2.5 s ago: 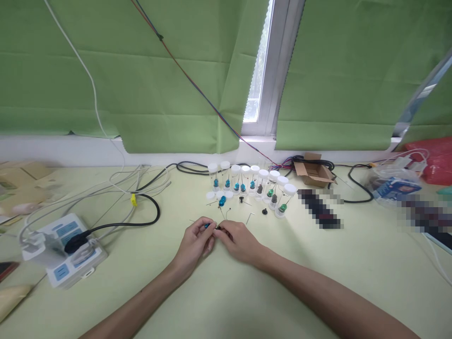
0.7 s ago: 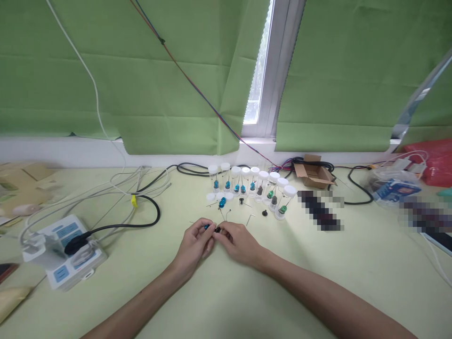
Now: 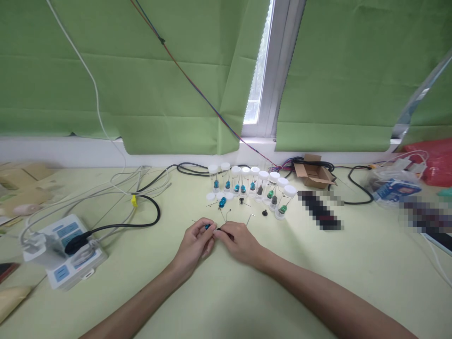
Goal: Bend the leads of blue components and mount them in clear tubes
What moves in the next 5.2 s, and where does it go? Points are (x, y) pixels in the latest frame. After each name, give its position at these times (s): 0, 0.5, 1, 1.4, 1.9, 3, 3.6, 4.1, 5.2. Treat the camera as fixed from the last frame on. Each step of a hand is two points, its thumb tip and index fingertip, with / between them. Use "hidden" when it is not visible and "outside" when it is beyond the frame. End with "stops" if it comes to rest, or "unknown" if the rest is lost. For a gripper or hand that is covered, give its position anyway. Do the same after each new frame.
right hand: (217, 232)/(224, 244) (218, 233)/(223, 242) (217, 233)/(223, 242) (217, 234)/(223, 242) (217, 233)/(224, 243) (217, 232)/(224, 243) (217, 233)/(222, 243) (218, 233)/(223, 243) (218, 235)/(217, 236)

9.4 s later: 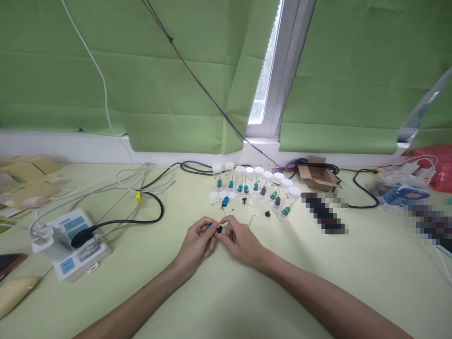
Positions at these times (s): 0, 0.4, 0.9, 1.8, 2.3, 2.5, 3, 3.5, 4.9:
right hand: (220, 236)/(219, 228) (221, 234)/(220, 235) (220, 234)/(219, 230) (220, 237)/(219, 232) (220, 234)/(221, 239) (219, 235)/(219, 235) (220, 237)/(220, 237) (219, 236)/(222, 241) (219, 237)/(222, 242)

